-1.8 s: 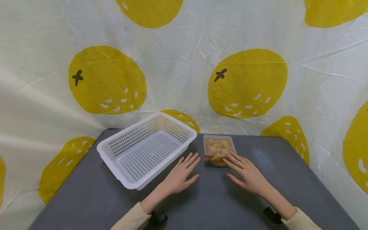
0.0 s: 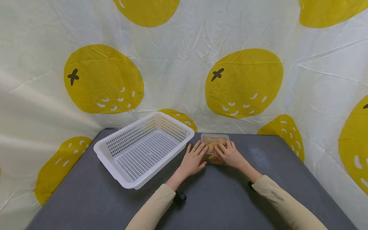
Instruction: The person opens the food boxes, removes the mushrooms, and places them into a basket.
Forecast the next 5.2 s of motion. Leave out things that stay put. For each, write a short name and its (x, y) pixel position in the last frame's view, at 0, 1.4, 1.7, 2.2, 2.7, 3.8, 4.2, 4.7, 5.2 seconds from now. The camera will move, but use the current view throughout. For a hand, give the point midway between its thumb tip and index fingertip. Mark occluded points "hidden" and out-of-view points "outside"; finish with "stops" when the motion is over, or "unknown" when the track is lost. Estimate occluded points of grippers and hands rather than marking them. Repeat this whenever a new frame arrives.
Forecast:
right hand: (218, 150) (220, 151) (225, 151) (238, 154) (235, 153) (224, 140) (223, 141) unknown

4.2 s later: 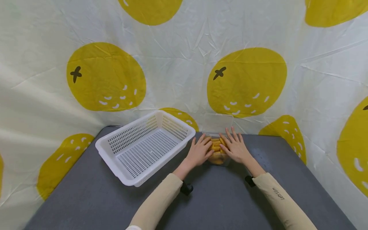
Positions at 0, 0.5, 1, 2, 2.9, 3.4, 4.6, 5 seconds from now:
yellow mushroom with tapered stem: (216, 143) (216, 143) (216, 143) (215, 143) (207, 136) (187, 139) (154, 121) (154, 124)
left hand: (217, 149) (218, 148) (218, 147) (219, 147) (210, 139) (189, 144) (156, 124) (157, 126)

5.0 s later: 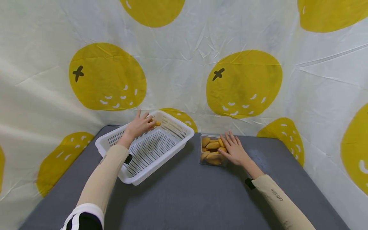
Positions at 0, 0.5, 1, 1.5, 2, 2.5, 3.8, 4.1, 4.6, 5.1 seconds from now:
yellow mushroom with tapered stem: (154, 123) (152, 135) stops
plump yellow-brown mushroom: hidden hidden hidden (216, 142) (216, 142) (216, 142) (220, 142) (220, 142) (220, 137) (218, 132)
left hand: (157, 125) (155, 125) (178, 121) (208, 128) (220, 140) (226, 147) (229, 149) (227, 143) (222, 136) (220, 132)

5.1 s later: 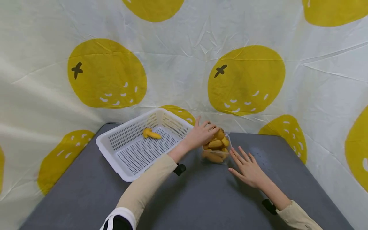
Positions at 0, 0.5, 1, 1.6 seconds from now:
plump yellow-brown mushroom: (217, 134) (207, 125) (187, 122) (152, 116)
left hand: (221, 133) (210, 124) (189, 122) (154, 116)

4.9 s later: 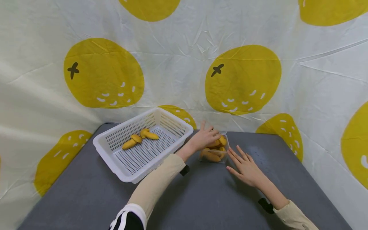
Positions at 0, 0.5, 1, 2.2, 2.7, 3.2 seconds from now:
yellow-brown mushroom pair: (214, 142) (216, 143) (217, 143) (213, 132) (206, 123) (176, 116)
left hand: (221, 139) (227, 143) (227, 143) (221, 133) (214, 126) (185, 120)

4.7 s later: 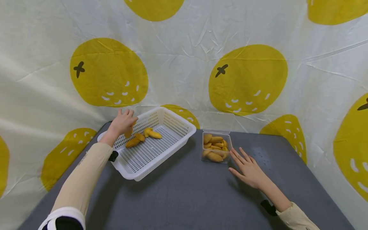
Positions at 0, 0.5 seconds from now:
yellow-brown mushroom pair: (128, 132) (136, 141)
left hand: (136, 124) (157, 120)

